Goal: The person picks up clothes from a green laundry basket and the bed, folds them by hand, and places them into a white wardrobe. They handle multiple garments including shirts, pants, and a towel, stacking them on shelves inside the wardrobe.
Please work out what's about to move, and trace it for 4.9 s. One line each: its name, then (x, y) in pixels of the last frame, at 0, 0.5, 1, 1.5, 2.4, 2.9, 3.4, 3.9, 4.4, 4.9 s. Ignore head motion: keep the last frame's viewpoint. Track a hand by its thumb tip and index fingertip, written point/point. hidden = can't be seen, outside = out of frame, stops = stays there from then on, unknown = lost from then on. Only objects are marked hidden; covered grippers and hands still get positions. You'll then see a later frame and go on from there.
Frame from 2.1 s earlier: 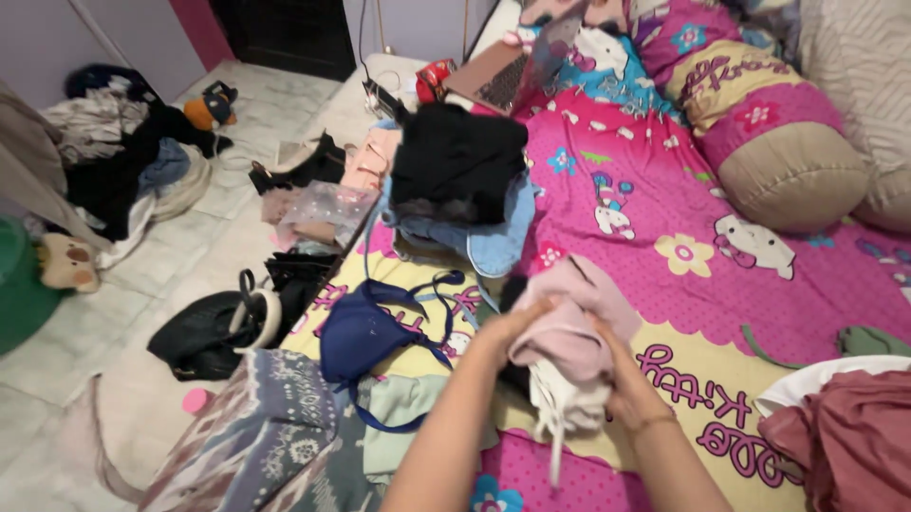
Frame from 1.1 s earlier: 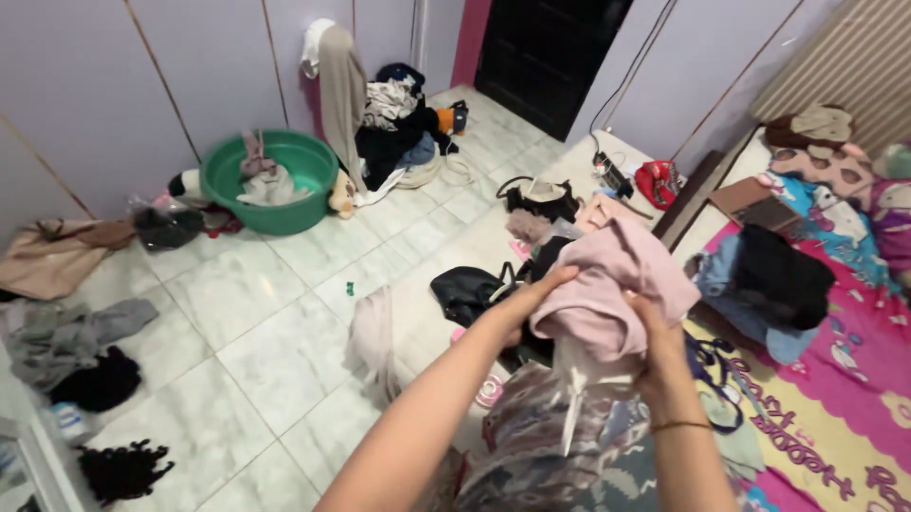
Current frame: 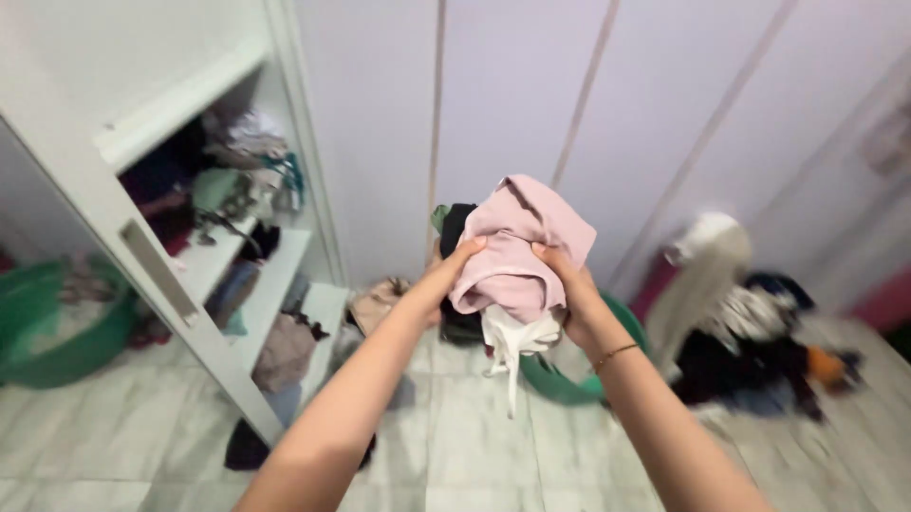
bundle of folded pink, white and black clothes: (515, 259) (423, 147) (295, 154) (251, 127) (173, 88) (167, 82) (177, 78) (166, 80) (180, 88) (182, 87)
left hand: (481, 244)/(459, 238) (394, 140)/(395, 145) (270, 148)/(257, 164) (231, 127)/(203, 130) (122, 77)/(134, 79) (126, 68)/(108, 73) (201, 104)/(178, 71) (195, 111)/(172, 78) (201, 108)/(177, 82) (195, 104)/(181, 82)
right hand: (540, 248)/(530, 243) (436, 125)/(423, 132) (301, 134)/(287, 147) (262, 111)/(252, 121) (184, 65)/(172, 70) (178, 60)/(167, 60) (187, 69)/(178, 58) (181, 82)/(162, 57) (195, 88)/(185, 73) (199, 108)/(184, 83)

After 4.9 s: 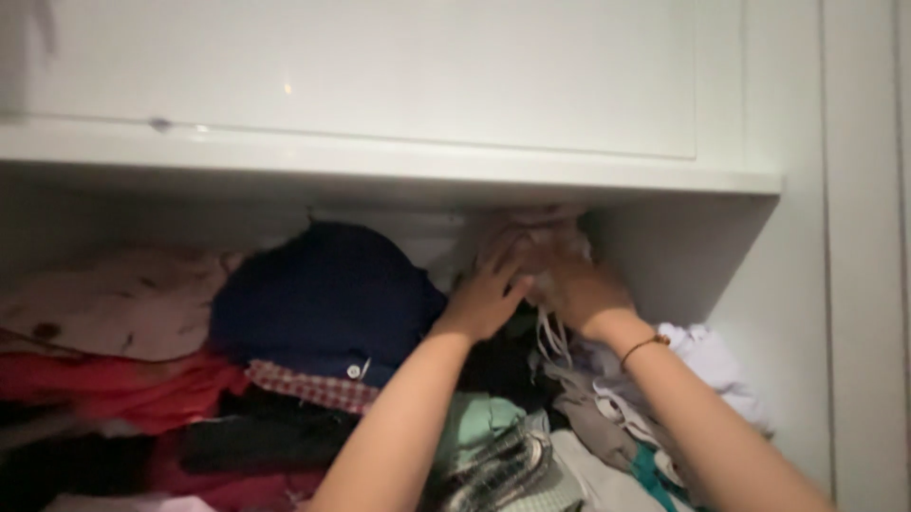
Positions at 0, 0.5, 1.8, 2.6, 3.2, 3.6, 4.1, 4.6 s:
bundle of folded pink, white and black clothes: (530, 253) (542, 267) (561, 231) (561, 231) hidden hidden hidden hidden
left hand: (528, 283)/(526, 243) (493, 265)/(488, 255) (496, 278)/(536, 250) outside unknown
right hand: (534, 294)/(537, 247) (574, 251)/(567, 233) (680, 261)/(640, 239) unknown

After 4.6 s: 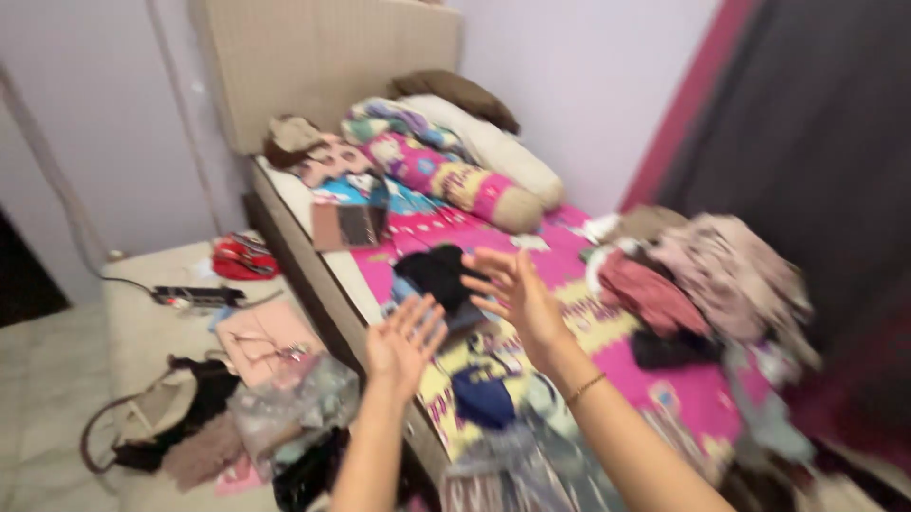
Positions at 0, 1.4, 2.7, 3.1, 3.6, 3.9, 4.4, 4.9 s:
stack of folded black and light blue clothes: (438, 284) (445, 304) hidden hidden hidden hidden hidden hidden
right hand: (526, 252)/(479, 255) (469, 266)/(461, 259) unknown

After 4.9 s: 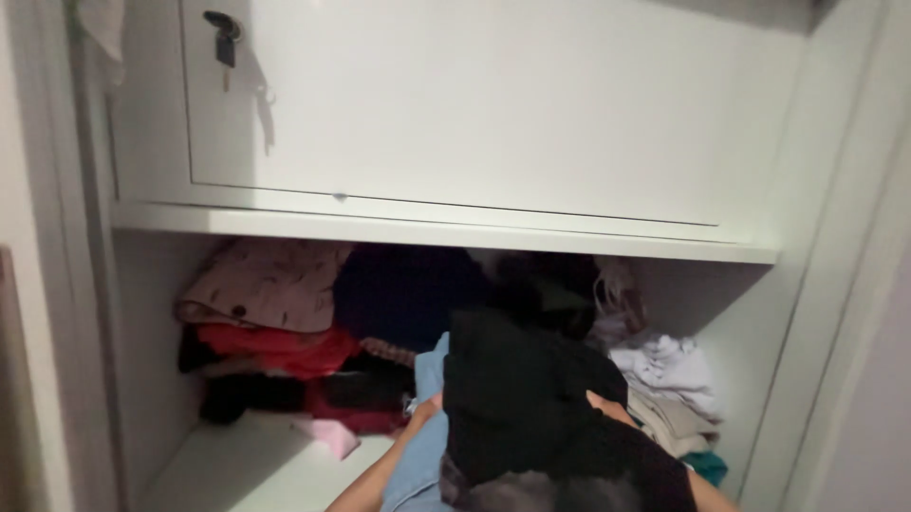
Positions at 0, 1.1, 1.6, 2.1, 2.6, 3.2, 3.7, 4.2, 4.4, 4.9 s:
stack of folded black and light blue clothes: (527, 424) (549, 318) (528, 326) (523, 291) (524, 293) (506, 286) (520, 287) (506, 279) (507, 286) (512, 288)
left hand: (460, 404)/(466, 413) (480, 274)/(496, 288) (485, 243)/(494, 249) (479, 244)/(484, 245) (477, 250)/(479, 249) (478, 264)/(468, 257) (515, 290)/(496, 263) (474, 277)/(473, 255) (462, 278)/(468, 262) (456, 274)/(466, 259)
right hand: (587, 403)/(577, 406) (600, 327)/(612, 305) (579, 286)/(592, 264) (567, 257)/(580, 237) (565, 265)/(574, 244) (511, 300)/(515, 267) (611, 282)/(593, 260) (575, 279)/(541, 261) (580, 284)/(543, 268) (584, 283)/(548, 265)

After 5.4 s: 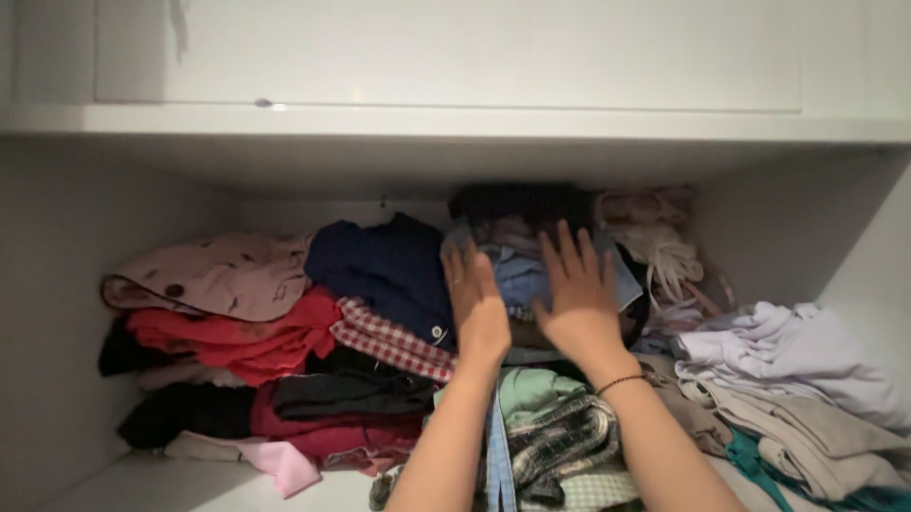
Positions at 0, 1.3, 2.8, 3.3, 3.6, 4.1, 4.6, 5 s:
stack of folded black and light blue clothes: (524, 263) (505, 230) hidden hidden hidden hidden hidden hidden
left hand: (480, 260)/(465, 240) (455, 274)/(457, 256) unknown
right hand: (535, 300)/(543, 235) (670, 255)/(642, 242) unknown

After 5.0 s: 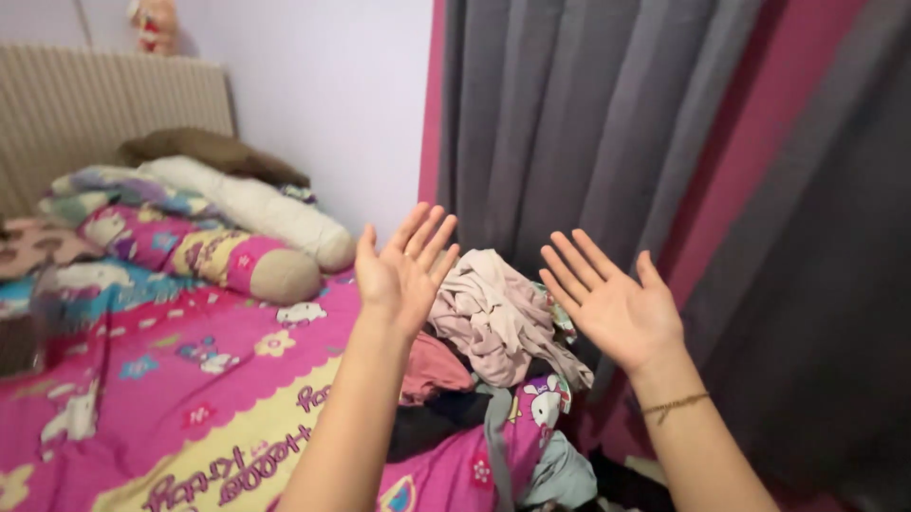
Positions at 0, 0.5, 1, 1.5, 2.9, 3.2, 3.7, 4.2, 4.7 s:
pale pink top: (477, 292) (477, 292) (481, 278) (417, 307) (272, 389) (281, 367) (233, 366) (189, 384) (208, 394)
left hand: (370, 227)/(427, 207) (419, 219)/(446, 213) (430, 261)/(441, 268) (379, 246)/(388, 251) (216, 386)/(192, 391) (267, 374)/(190, 368) (148, 299)/(147, 297) (104, 228)/(113, 228) (20, 347)/outside
right hand: (646, 252)/(574, 233) (548, 211)/(514, 215) (488, 292)/(498, 275) (432, 255)/(425, 261) (198, 249)/(188, 256) (230, 245)/(220, 248) (278, 253)/(272, 256) (229, 404)/(245, 361) (260, 324)/(258, 318)

